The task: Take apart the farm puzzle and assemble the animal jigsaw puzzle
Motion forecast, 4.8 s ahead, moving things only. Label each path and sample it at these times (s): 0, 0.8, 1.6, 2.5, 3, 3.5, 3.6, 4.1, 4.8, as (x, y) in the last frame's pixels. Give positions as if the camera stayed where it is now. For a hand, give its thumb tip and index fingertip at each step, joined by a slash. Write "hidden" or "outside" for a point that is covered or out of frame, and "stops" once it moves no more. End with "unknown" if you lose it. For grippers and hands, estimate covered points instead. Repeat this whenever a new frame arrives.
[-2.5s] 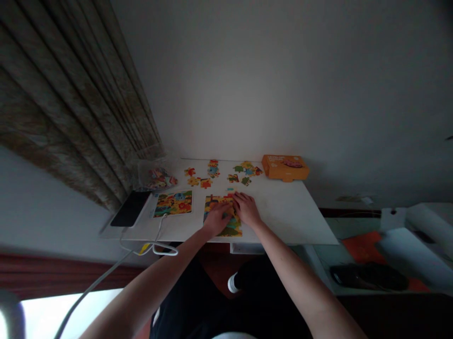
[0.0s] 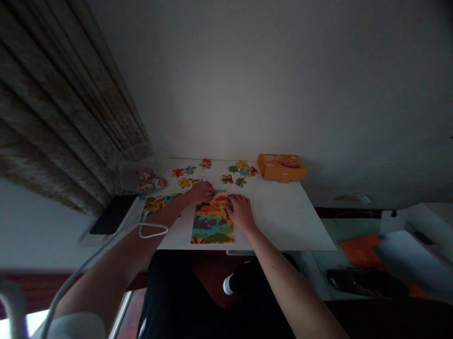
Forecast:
green tree puzzle piece: (241, 182) (241, 182) (241, 182) (241, 182) (241, 182) (243, 185) (242, 190) (231, 206) (205, 194)
left hand: (213, 198)/(215, 194) (219, 209)/(223, 197) (213, 220)/(216, 208) (211, 224)/(214, 211) (210, 222)/(214, 213) (210, 222)/(214, 213) (210, 222)/(214, 213) (222, 217)/(229, 205) (209, 198)/(209, 190)
right hand: (226, 203)/(225, 199) (226, 203)/(225, 199) (226, 204)/(225, 199) (226, 205)/(225, 200) (241, 186)/(242, 178) (241, 185)/(243, 180) (242, 186)/(243, 185) (232, 207)/(236, 206) (222, 214)/(222, 206)

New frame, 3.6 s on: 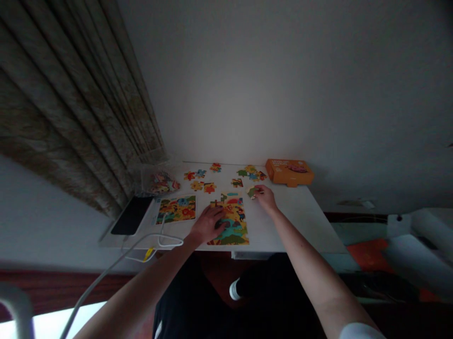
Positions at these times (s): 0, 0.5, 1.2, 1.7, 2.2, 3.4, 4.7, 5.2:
green tree puzzle piece: (253, 193) (244, 208) (218, 196) (217, 197) hidden (215, 197) stops
blue and yellow puzzle piece: (253, 176) (253, 176) (253, 176) (253, 176) (253, 176) (253, 176) (254, 185) (257, 187)
left hand: (224, 224)/(227, 215) (235, 219)/(242, 207) (221, 201)/(220, 192) (217, 200)/(219, 194) unknown
right hand: (252, 189)/(253, 188) (246, 209)/(249, 209) (235, 217)/(234, 209) (236, 216)/(235, 209) (236, 217)/(235, 209) (245, 202)/(244, 197) (255, 190)/(255, 184) (255, 189)/(259, 183)

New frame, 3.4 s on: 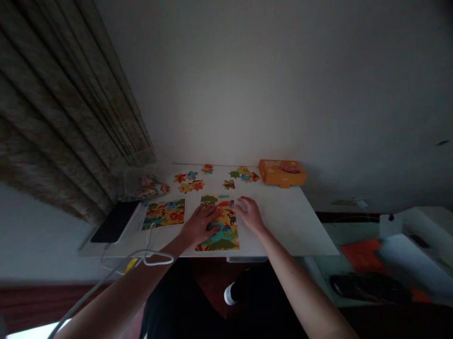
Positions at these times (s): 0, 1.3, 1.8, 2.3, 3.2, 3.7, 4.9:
blue and yellow puzzle piece: (246, 178) (247, 187) stops
blue elephant puzzle piece: (192, 175) (192, 175) (195, 175) (201, 175) (212, 187) (216, 185) (216, 185)
orange and red puzzle piece: (208, 169) (208, 169) (208, 169) (208, 169) (208, 169) (208, 167) (191, 168)
left hand: (217, 227)/(221, 212) (199, 190)/(201, 184) (197, 178)/(192, 174) (198, 171)/(194, 169) (209, 186)/(206, 182) (210, 173)/(212, 171) (211, 182)/(213, 178)
right hand: (237, 204)/(236, 199) (247, 191)/(248, 185) (247, 190)/(251, 184) stops

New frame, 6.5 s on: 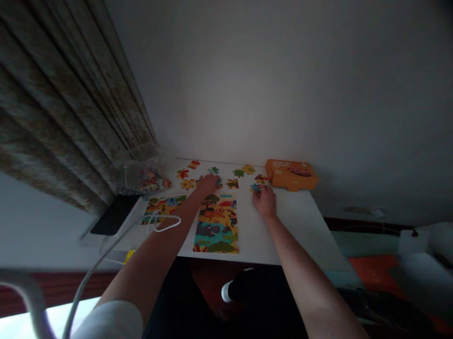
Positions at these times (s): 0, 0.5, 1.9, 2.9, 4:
blue elephant puzzle piece: (218, 184) (233, 186) (248, 194) (248, 203) (247, 208)
left hand: (219, 188)/(220, 179) (230, 183)/(232, 176) (219, 225)/(225, 212) unknown
right hand: (256, 192)/(256, 188) (252, 191)/(253, 187) (252, 195)/(253, 187) (252, 202)/(251, 196) (250, 210)/(250, 199)

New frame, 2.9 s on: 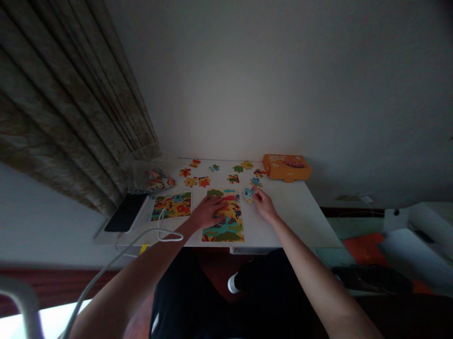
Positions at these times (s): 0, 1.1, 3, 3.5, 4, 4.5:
blue and yellow puzzle piece: (256, 182) (256, 182) hidden (250, 194) (246, 201) (246, 202)
blue elephant puzzle piece: (248, 195) (248, 199) (262, 203) (262, 203) hidden hidden

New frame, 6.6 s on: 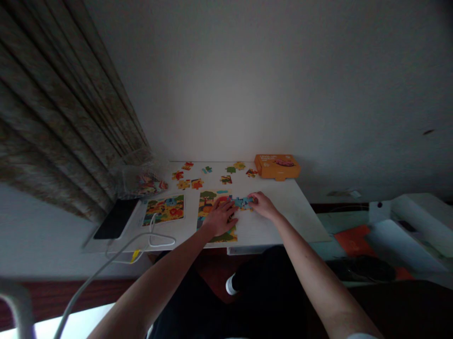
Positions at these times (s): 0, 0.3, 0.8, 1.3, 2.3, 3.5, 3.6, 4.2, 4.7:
teal and green corner puzzle piece: (207, 169) (207, 169) (207, 169) (207, 169) (208, 170) (241, 204) (245, 205) (261, 198) (250, 192)
left hand: (236, 219)/(239, 209) (236, 220)/(238, 209) (236, 219)/(238, 209) (235, 219)/(238, 209) (213, 179)/(214, 174) (240, 199)/(241, 194) (242, 201)/(244, 195) (249, 223)/(250, 211) (249, 223)/(250, 212)
right hand: (250, 203)/(247, 199) (247, 204)/(244, 197) (245, 205)/(243, 201) (245, 204)/(242, 201) (244, 203)/(243, 200) (248, 204)/(245, 198) (244, 207)/(242, 202) (261, 196)/(264, 190) (248, 189)/(252, 186)

